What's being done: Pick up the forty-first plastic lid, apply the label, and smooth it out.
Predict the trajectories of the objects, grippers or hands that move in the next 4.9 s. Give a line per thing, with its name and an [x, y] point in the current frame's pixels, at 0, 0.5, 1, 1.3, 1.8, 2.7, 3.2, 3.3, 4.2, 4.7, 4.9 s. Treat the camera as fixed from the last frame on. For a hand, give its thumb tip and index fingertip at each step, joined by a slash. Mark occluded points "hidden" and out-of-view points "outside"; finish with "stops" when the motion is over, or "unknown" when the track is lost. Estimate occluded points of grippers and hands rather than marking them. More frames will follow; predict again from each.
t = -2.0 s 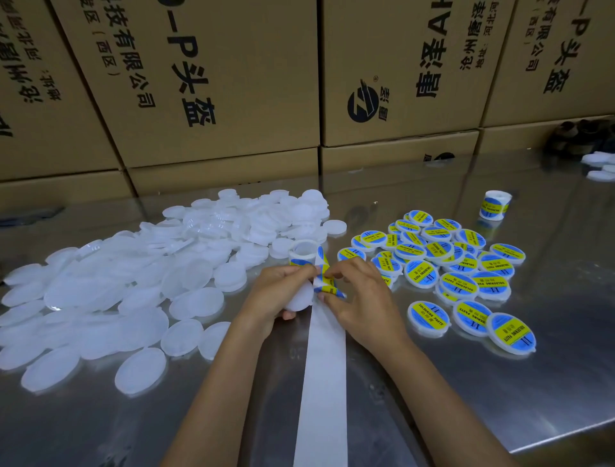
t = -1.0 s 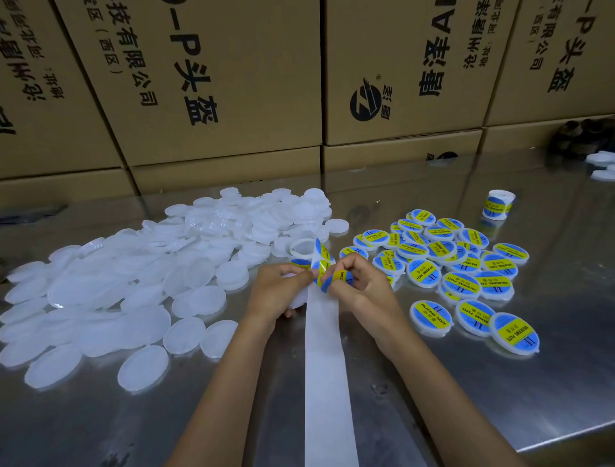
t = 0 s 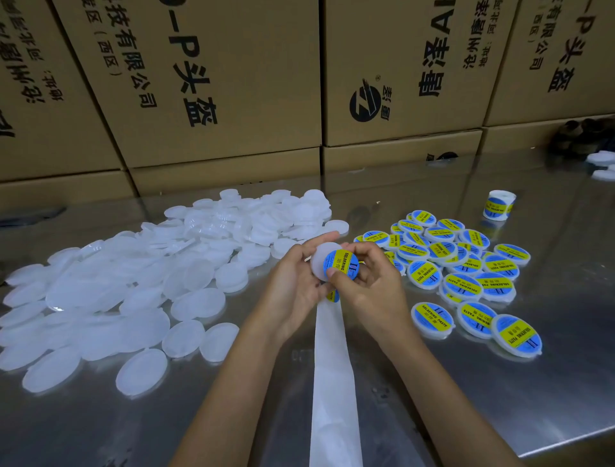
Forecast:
white plastic lid: [328, 261] [338, 263] [338, 262] [335, 254] [345, 258] [343, 269] [339, 275] [338, 278] [331, 258] [341, 255] [336, 258]
round blue and yellow label: [341, 265] [344, 265] [340, 263] [336, 254] [346, 258] [343, 269] [339, 275] [338, 278] [331, 258] [341, 255] [336, 257]
left hand: [312, 250]/[338, 239] [324, 259]/[346, 240] [325, 257]/[346, 238] [319, 248]/[342, 229] [343, 270]/[341, 242] [353, 275]/[347, 247] [338, 257]/[345, 251] [339, 255]/[347, 254] [331, 255]/[333, 234] [341, 267]/[340, 233] [342, 267]/[335, 235]
right hand: [330, 271]/[342, 255] [331, 267]/[344, 253] [327, 267]/[342, 246] [329, 263]/[359, 258] [368, 250]/[365, 282] [360, 251]/[357, 275] [342, 258]/[356, 283] [349, 255]/[353, 283] [334, 260]/[355, 294] [350, 258]/[353, 292] [351, 255]/[351, 295]

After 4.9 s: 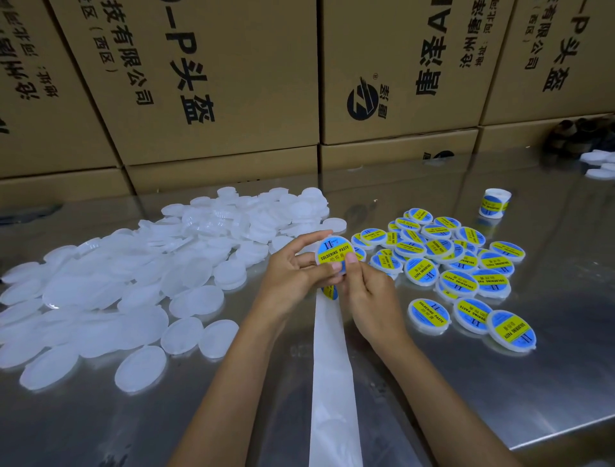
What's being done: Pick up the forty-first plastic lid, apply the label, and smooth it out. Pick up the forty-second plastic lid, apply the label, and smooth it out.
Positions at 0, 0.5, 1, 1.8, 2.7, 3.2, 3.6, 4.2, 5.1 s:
white plastic lid: [334, 254] [329, 264] [339, 265] [322, 271] [386, 243] [388, 256] stops
white plastic lid: [230, 272] [230, 272] [230, 272] [230, 272] [230, 272] [230, 272] [240, 264] [256, 251] [298, 246]
round blue and yellow label: [334, 254] [329, 264] [339, 265] [322, 271] [386, 243] [388, 255] stops
left hand: [340, 264]/[334, 232] [329, 247]/[326, 247] [337, 269]/[338, 247] [317, 251]/[316, 260] [304, 258]/[313, 242] [283, 265]/[296, 255] [240, 283]/[237, 280] [252, 251]/[246, 245] [290, 240]/[294, 243]
right hand: [349, 252]/[349, 291] [325, 261]/[354, 287] [358, 252]/[357, 289] [327, 263]/[346, 294] [384, 250]/[372, 265] [374, 264]/[364, 262] [340, 271]/[342, 269] [317, 297]/[329, 263] [312, 294]/[321, 275]

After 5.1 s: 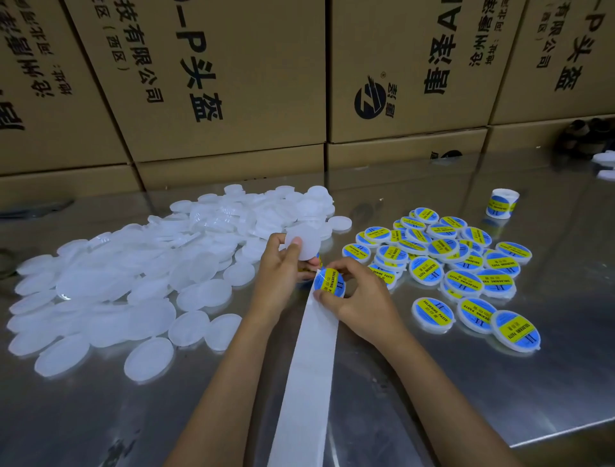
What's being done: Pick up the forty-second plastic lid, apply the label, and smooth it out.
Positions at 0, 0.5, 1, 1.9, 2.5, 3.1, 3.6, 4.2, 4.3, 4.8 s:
white plastic lid: [303, 243] [296, 243] [311, 241] [344, 253] [341, 250] [345, 250] [337, 256] [336, 264] [334, 266] [341, 259]
round blue and yellow label: [330, 283] [339, 280] [346, 261] [350, 257] [343, 249] [345, 250] [337, 256] [336, 264] [334, 266] [341, 259]
left hand: [295, 237]/[299, 240] [289, 241]/[293, 244] [307, 245]/[314, 217] [331, 253]/[347, 233] [327, 246]/[342, 228] [329, 245]/[344, 230] [340, 256]/[333, 241] [345, 276]/[343, 248] [343, 270]/[339, 248] [331, 252]/[339, 240]
right hand: [316, 290]/[325, 272] [342, 277]/[343, 279] [339, 263]/[347, 257] [337, 256]/[356, 252] [336, 252]/[360, 236] [345, 248]/[362, 279] [349, 244]/[354, 279] [355, 252]/[350, 274] [351, 249]/[349, 276] [353, 248]/[351, 283]

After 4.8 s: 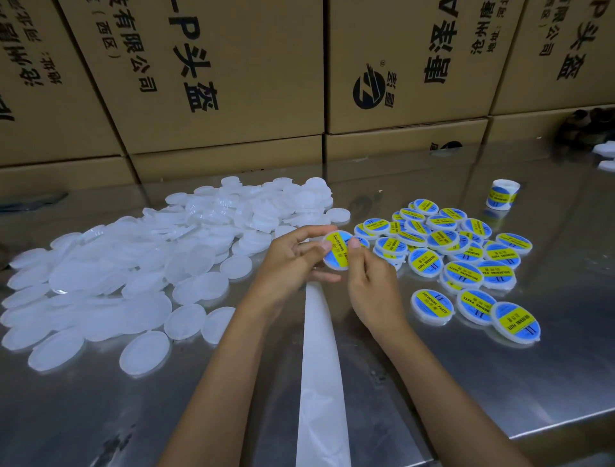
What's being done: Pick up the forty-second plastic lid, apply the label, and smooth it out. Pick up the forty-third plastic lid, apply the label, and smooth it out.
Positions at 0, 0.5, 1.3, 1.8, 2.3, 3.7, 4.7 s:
white plastic lid: [339, 250] [333, 253] [323, 253] [326, 261] [324, 252] [406, 281] [406, 281]
white plastic lid: [235, 267] [235, 267] [235, 267] [235, 267] [235, 267] hidden [288, 250]
round blue and yellow label: [339, 250] [333, 253] [323, 253] [326, 261] [324, 252] [406, 280] [406, 280]
round blue and yellow label: hidden hidden hidden hidden hidden [328, 250] [326, 272]
left hand: [329, 244]/[337, 232] [324, 247]/[328, 235] [330, 256]/[321, 237] [318, 241]/[320, 249] [319, 243]/[320, 234] [249, 268]/[238, 259] [287, 243]/[291, 241]
right hand: [352, 240]/[349, 275] [331, 243]/[355, 279] [338, 254]/[329, 272] [330, 249]/[347, 286] [333, 246]/[345, 277] [329, 270]/[326, 263] [318, 287]/[330, 254]

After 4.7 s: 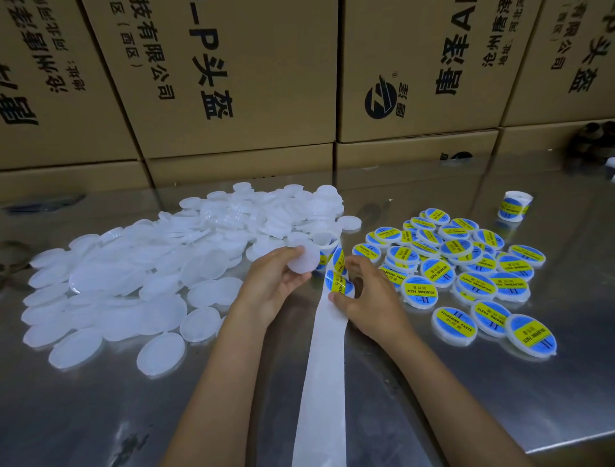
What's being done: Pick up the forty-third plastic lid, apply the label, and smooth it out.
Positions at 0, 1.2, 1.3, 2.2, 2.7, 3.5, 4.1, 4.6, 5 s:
white plastic lid: [304, 257] [337, 249] [337, 251] [323, 234] [329, 237] [328, 233] [337, 238] [336, 239] [333, 248]
round blue and yellow label: [338, 279] [336, 292] [337, 292] [338, 236] [334, 238] [329, 233] [336, 238] [335, 239] [333, 248]
left hand: [301, 249]/[304, 247] [332, 243]/[333, 246] [331, 244]/[334, 247] [317, 235]/[321, 213] [315, 237]/[326, 218] [317, 233]/[325, 214] [327, 236]/[333, 221] [324, 240]/[322, 227] [339, 250]/[330, 227]
right hand: [331, 294]/[343, 261] [328, 289]/[343, 283] [327, 290]/[343, 285] [332, 239]/[346, 229] [324, 242]/[343, 232] [322, 237]/[352, 227] [354, 228]/[355, 258] [336, 238]/[347, 263] [354, 234]/[348, 261]

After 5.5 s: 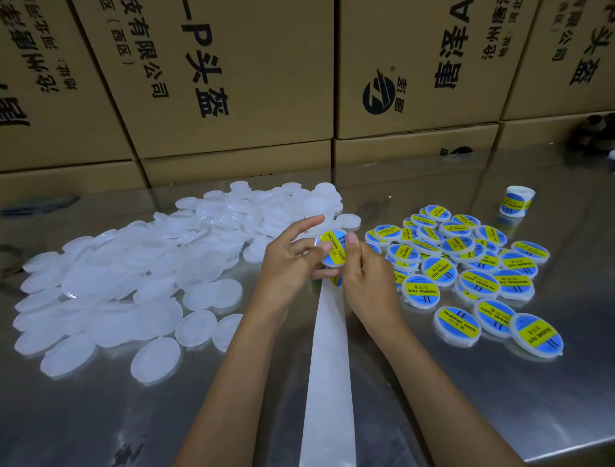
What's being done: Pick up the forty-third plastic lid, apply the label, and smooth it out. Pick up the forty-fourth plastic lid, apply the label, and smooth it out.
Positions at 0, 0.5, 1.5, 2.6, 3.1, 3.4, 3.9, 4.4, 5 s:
white plastic lid: [333, 247] [322, 253] [326, 252] [381, 239] stops
white plastic lid: [225, 294] [225, 294] [225, 294] [225, 294] [225, 294] [237, 286] [257, 274] [279, 260] [297, 284]
round blue and yellow label: [333, 247] [322, 253] [326, 252] [381, 239] stops
round blue and yellow label: [334, 274] [334, 274] [334, 274] [334, 274] [334, 291] [335, 291] [325, 285] [329, 286] [329, 281]
left hand: [327, 244]/[327, 221] [317, 232]/[317, 233] [313, 237]/[324, 231] [295, 266]/[299, 245] [298, 264]/[278, 234] [245, 283]/[233, 262] [238, 280]/[237, 254] [276, 249]/[286, 241] [322, 258]/[320, 268]
right hand: [349, 236]/[342, 264] [323, 243]/[347, 275] [327, 245]/[336, 277] [341, 257]/[343, 252] [322, 273]/[331, 259] [340, 261]/[330, 259] [313, 302]/[325, 257] [316, 300]/[328, 262] [316, 288]/[328, 269]

